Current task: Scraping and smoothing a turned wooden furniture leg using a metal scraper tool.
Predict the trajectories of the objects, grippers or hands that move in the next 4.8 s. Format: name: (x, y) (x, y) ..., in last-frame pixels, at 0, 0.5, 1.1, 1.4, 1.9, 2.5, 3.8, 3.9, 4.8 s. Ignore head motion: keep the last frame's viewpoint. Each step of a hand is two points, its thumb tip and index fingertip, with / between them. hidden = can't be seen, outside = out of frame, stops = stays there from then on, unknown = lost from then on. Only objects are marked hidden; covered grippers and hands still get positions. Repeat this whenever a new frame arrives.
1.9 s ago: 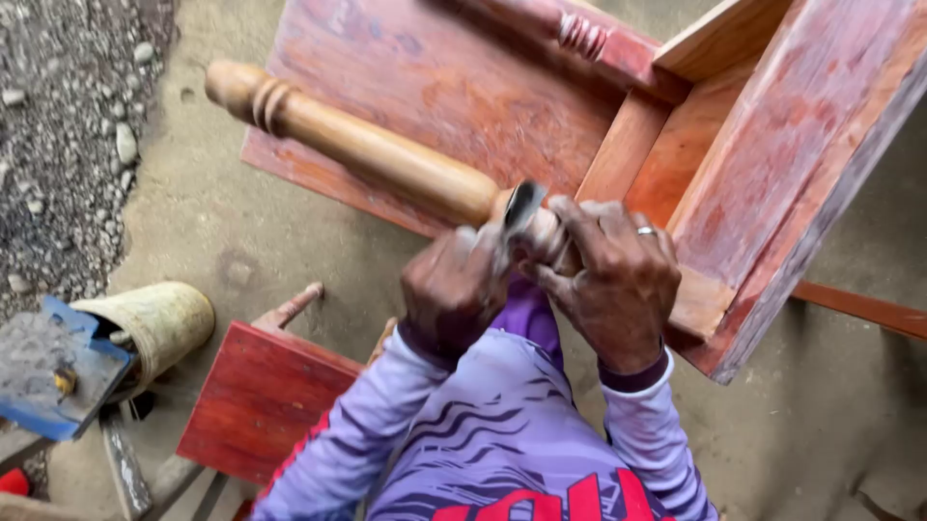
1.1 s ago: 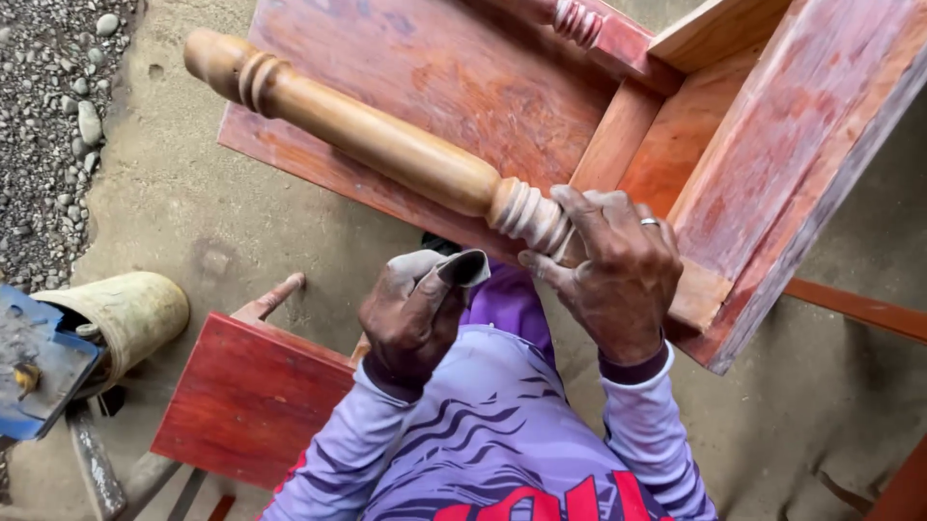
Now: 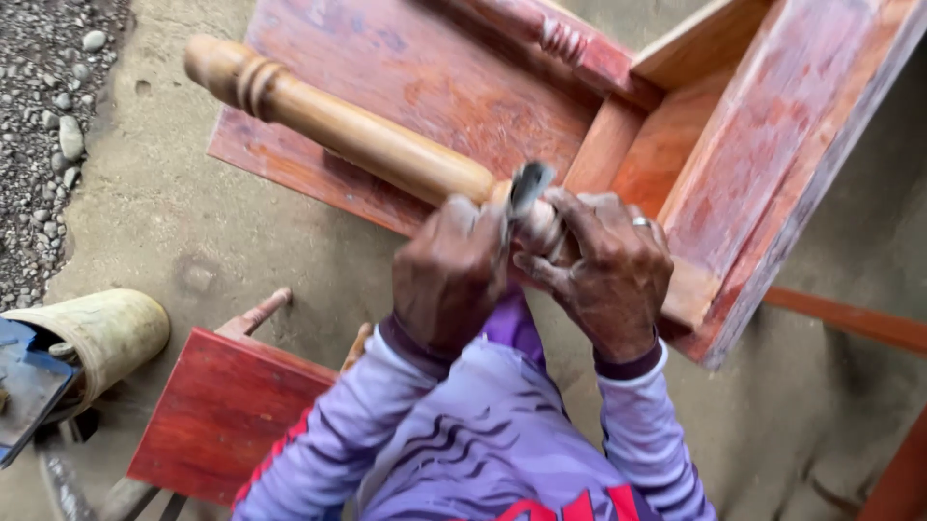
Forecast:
small grey curved scraper / sanding sheet: (527, 190) (545, 170) (526, 168) (535, 169) (539, 173) (547, 167) (543, 149) (525, 171) (489, 236)
left hand: (500, 225)/(503, 195) (513, 220)/(535, 143) (534, 225)/(524, 197) (534, 220)/(531, 195) (537, 226)/(528, 213) (539, 212)/(541, 194) (542, 187)/(523, 191) (525, 233)/(510, 228) (481, 247)/(499, 243)
right hand: (513, 259)/(554, 193) (515, 259)/(559, 196) (526, 258)/(563, 192) (529, 254)/(566, 189) (535, 242)/(572, 184) (540, 249)/(576, 179) (536, 256)/(574, 191) (536, 253)/(578, 191) (537, 259)/(566, 199)

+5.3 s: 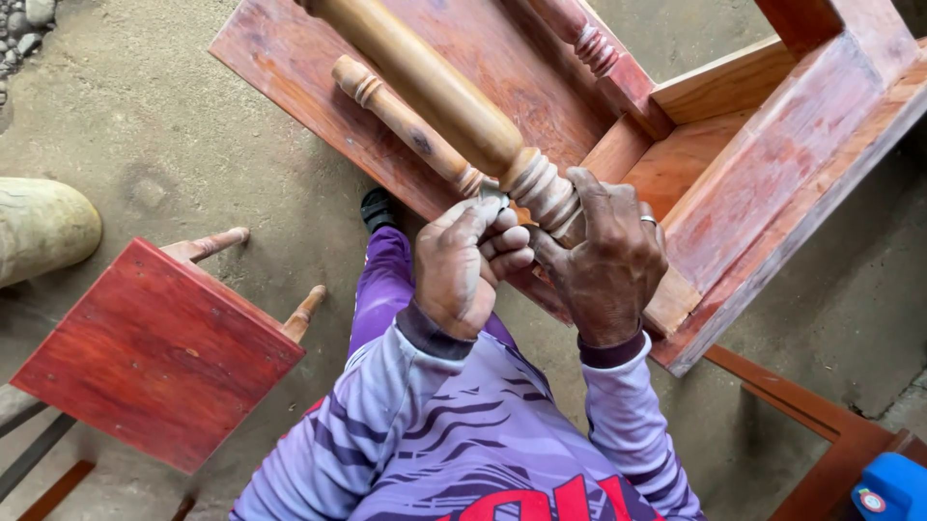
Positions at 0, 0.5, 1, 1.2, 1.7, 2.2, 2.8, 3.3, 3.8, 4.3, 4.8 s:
small grey curved scraper / sanding sheet: (490, 194) (497, 196) (500, 197) (503, 197) (500, 197) (500, 197) (507, 199) (502, 190) (502, 189) (503, 189) (538, 140)
left hand: (480, 202)/(501, 204) (493, 202)/(507, 208) (496, 203)/(511, 210) (500, 199)/(511, 208) (500, 200)/(515, 203) (492, 196)/(505, 194) (493, 190)/(508, 192) (497, 193)/(513, 205) (503, 191)/(522, 201) (499, 189)/(516, 198) (492, 163)/(530, 169)
right hand: (532, 223)/(572, 172) (533, 229)/(583, 176) (539, 216)/(586, 167) (539, 219)/(582, 170) (530, 225)/(583, 171) (531, 222)/(581, 167) (520, 219)/(578, 162) stops

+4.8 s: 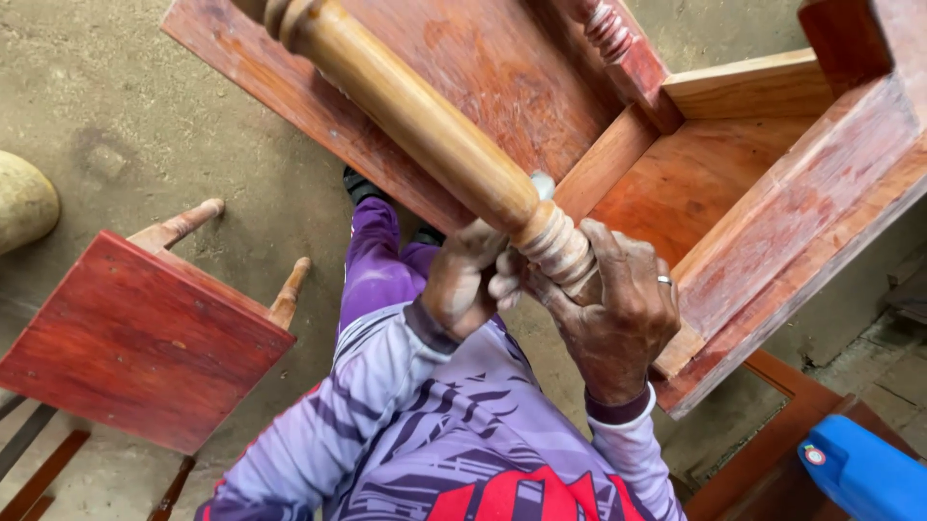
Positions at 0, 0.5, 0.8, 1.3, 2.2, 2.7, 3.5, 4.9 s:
small grey curved scraper / sanding sheet: (540, 187) (545, 180) (540, 186) (541, 198) (546, 196) (549, 191) (553, 183) (522, 224)
left hand: (487, 215)/(528, 214) (503, 216)/(512, 236) (492, 217)/(510, 234) (488, 218)/(499, 238) (504, 228)/(524, 234) (497, 234)/(507, 238) (502, 212)/(508, 243) (383, 273)/(392, 292)
right hand: (526, 272)/(589, 222) (532, 261)/(593, 215) (544, 264)/(594, 212) (546, 257)/(592, 201) (542, 254)/(603, 215) (541, 264)/(601, 220) (542, 256)/(605, 212) (553, 246)/(603, 202)

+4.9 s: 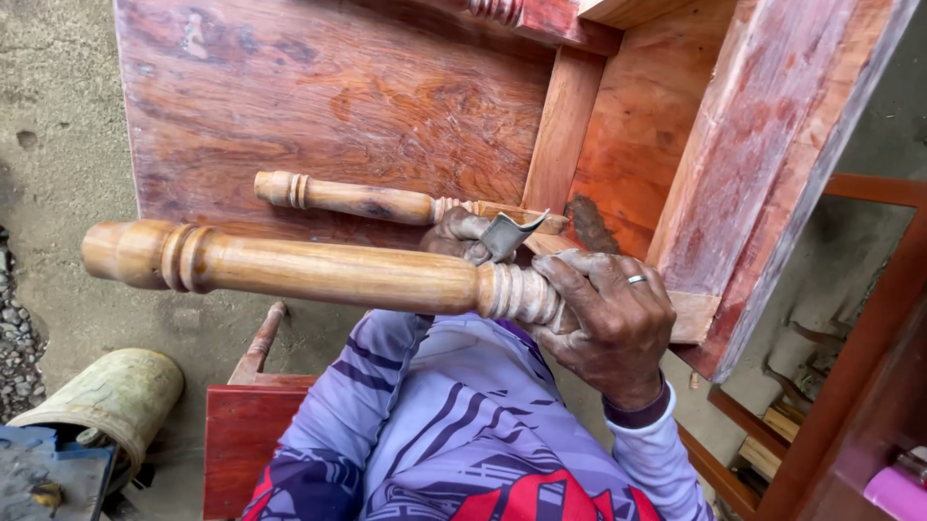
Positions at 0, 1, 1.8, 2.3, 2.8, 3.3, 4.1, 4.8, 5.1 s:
small grey curved scraper / sanding sheet: (508, 234) (511, 251) (507, 251) (516, 253) (511, 252) (506, 250) (500, 295) (487, 374) (554, 287)
left hand: (411, 363)/(428, 367) (473, 261)/(495, 260) (493, 256)/(510, 260) (494, 259)/(496, 266) (488, 259)/(473, 269) (467, 247)/(466, 248) (479, 315)/(486, 308) (485, 424)/(485, 404) (550, 334)/(541, 337)
right hand: (525, 315)/(550, 258) (523, 317)/(550, 264) (533, 316)/(548, 267) (533, 322)/(554, 265) (531, 324)/(555, 268) (542, 335)/(559, 276) (559, 327)/(560, 274) (551, 347)/(583, 290) (562, 336)/(589, 279)

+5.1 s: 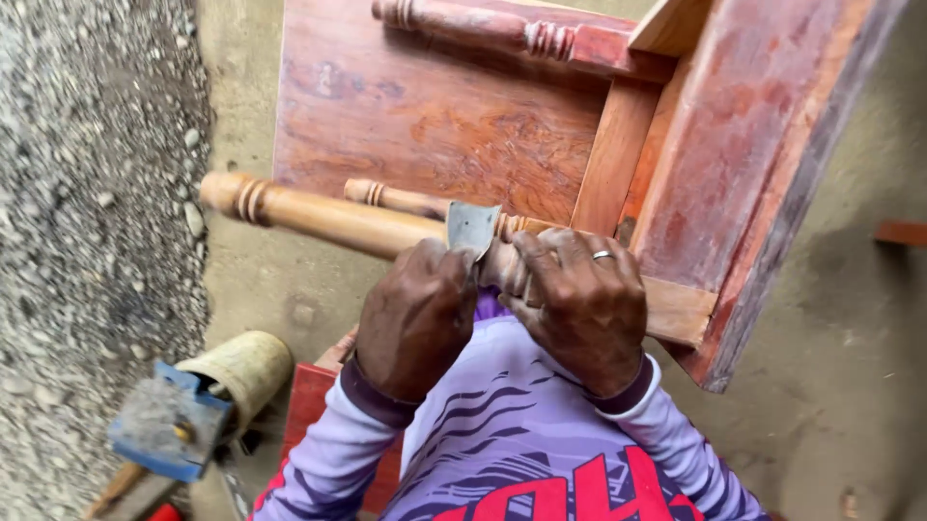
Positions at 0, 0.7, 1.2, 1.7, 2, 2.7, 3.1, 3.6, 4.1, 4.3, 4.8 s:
small grey curved scraper / sanding sheet: (472, 229) (471, 207) (472, 203) (484, 185) (476, 195) (481, 196) (457, 197) (418, 200) (451, 227) (458, 206) (454, 202)
left hand: (469, 273)/(459, 275) (471, 248)/(465, 248) (474, 251)/(467, 245) (491, 244)/(480, 238) (483, 242)/(474, 242) (494, 234)/(485, 233) (512, 212)/(501, 218) (424, 256)/(417, 246) (455, 274)/(451, 250) (461, 268)/(456, 251) (457, 261)/(453, 257)
right hand: (508, 292)/(515, 228) (507, 289)/(540, 193) (504, 283)/(529, 215) (505, 282)/(529, 220) (512, 282)/(529, 217) (521, 283)/(534, 219) (513, 291)/(533, 222) (508, 290)/(527, 225) stops

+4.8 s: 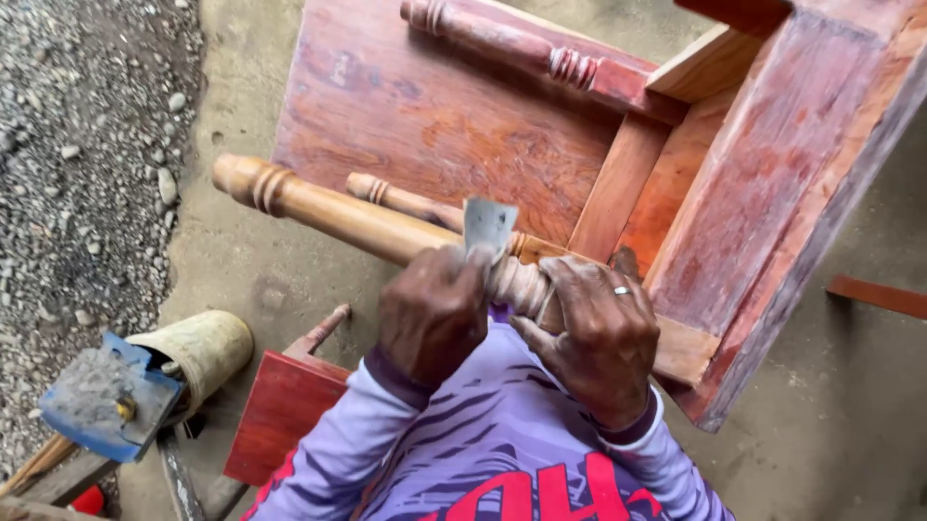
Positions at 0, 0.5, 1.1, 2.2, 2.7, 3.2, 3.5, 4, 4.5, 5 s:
small grey curved scraper / sanding sheet: (488, 229) (483, 232) (471, 261) (475, 265) (481, 248) (497, 231) (489, 223) hidden hidden hidden
left hand: (480, 286)/(476, 281) (472, 293)/(471, 277) (475, 304)/(468, 287) (467, 308)/(474, 266) (480, 301)/(483, 267) (485, 293)/(485, 280) (493, 263)/(476, 271) (503, 256)/(482, 256) (503, 252)/(492, 245) (520, 243)/(503, 242)

